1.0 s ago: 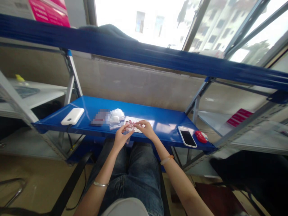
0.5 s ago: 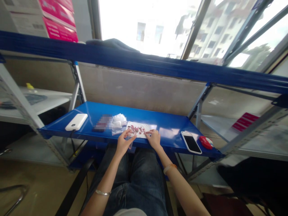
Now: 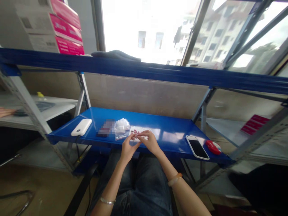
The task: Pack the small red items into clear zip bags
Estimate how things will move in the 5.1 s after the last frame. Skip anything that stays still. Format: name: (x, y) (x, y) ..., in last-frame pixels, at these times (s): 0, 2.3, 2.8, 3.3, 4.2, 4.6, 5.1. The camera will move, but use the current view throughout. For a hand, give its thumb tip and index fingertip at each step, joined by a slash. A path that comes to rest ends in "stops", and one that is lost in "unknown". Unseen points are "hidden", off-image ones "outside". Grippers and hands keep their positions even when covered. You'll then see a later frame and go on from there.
left hand: (141, 141)/(136, 134) (133, 136)/(129, 131) (133, 136)/(128, 131) (137, 137)/(133, 132) (133, 134)/(129, 135) (130, 134)/(129, 137) (133, 135)/(134, 136)

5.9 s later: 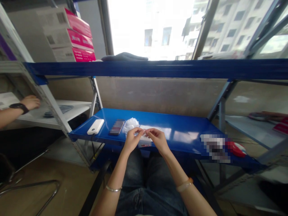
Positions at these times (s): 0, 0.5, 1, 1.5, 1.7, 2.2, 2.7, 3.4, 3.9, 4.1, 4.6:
clear zip bag: (145, 140) (149, 136) (153, 134) (161, 135) (170, 133) stops
clear zip bag: hidden hidden hidden hidden hidden (129, 131) (128, 133) (126, 132) (147, 137) (163, 136) (164, 135)
left hand: (145, 130)/(146, 132) (149, 126)/(151, 129) (153, 126)/(154, 128) (152, 130)/(151, 132) (141, 129)/(142, 128) (131, 135)/(128, 131) (130, 136)/(125, 133) (126, 137)/(121, 130) (150, 139)/(144, 127) (162, 143)/(159, 136) (160, 143)/(160, 139)
right hand: (146, 131)/(146, 132) (148, 128)/(149, 129) (155, 126)/(154, 128) (164, 127)/(162, 129) (173, 126)/(171, 128) (172, 128)/(174, 127) (175, 128)/(177, 126) (177, 131)/(176, 130) (152, 149)/(151, 145) (157, 147)/(158, 148) (163, 144)/(161, 143)

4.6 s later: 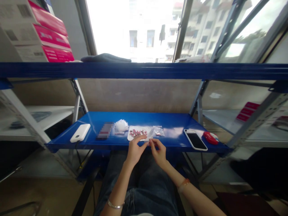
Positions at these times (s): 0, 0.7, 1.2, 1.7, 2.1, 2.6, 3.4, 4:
clear zip bag: (152, 134) (149, 146) (149, 147) (147, 144) (145, 142) (147, 134) (143, 144) (141, 143)
left hand: (148, 142)/(148, 137) (149, 144)/(151, 141) (149, 143)/(150, 145) (146, 142)/(147, 145) (141, 138)/(143, 140) (146, 141)/(148, 140) (140, 149)/(148, 138) (144, 148)/(142, 139)
right hand: (151, 142)/(149, 141) (151, 143)/(149, 144) (151, 144)/(150, 147) (148, 144)/(149, 148) (146, 146)/(147, 150) (148, 143)/(147, 140) (144, 147)/(142, 142) (148, 139)/(147, 138)

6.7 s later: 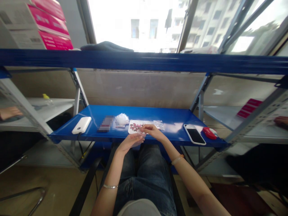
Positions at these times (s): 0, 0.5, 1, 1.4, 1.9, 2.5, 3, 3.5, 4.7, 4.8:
left hand: (143, 136)/(145, 136) (133, 127)/(142, 132) (139, 133)/(141, 131) (141, 135)/(141, 129) (143, 134)/(141, 128) (141, 132)/(140, 128) (141, 133)/(140, 128) (142, 134)/(141, 129) (140, 133)/(140, 128) (140, 133)/(140, 129)
right hand: (141, 130)/(141, 131) (146, 127)/(147, 128) (148, 128)/(148, 129) (146, 126)/(147, 127) (138, 128)/(138, 128) (147, 126)/(148, 127) (146, 128)/(146, 128) (144, 124)/(144, 126) (148, 129)/(146, 125) (147, 130)/(146, 128)

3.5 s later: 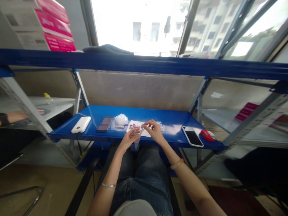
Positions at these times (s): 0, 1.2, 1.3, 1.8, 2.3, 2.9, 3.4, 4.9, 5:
right hand: (142, 125)/(143, 126) (146, 130)/(145, 126) (145, 131)/(145, 129) (147, 130)/(147, 130) (142, 127)/(143, 127) (146, 129)/(145, 127) (147, 130)/(146, 130) (139, 128)/(139, 128) (138, 130)/(137, 129)

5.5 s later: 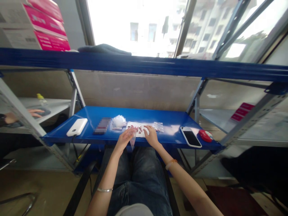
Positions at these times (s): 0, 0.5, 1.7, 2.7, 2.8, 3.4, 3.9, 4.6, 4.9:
left hand: (135, 133)/(135, 129) (133, 133)/(133, 127) (128, 130)/(131, 128) (132, 134)/(134, 129) (132, 134)/(134, 129) (132, 131)/(137, 133) (130, 128)/(138, 132) (131, 130)/(129, 130) (131, 130)/(130, 131)
right hand: (145, 129)/(143, 126) (145, 132)/(144, 130) (141, 134)/(141, 131) (141, 133)/(141, 133) (141, 133)/(141, 133) (137, 132)/(135, 131) (138, 133)/(137, 133) (139, 130)/(138, 127) (139, 130)/(140, 128)

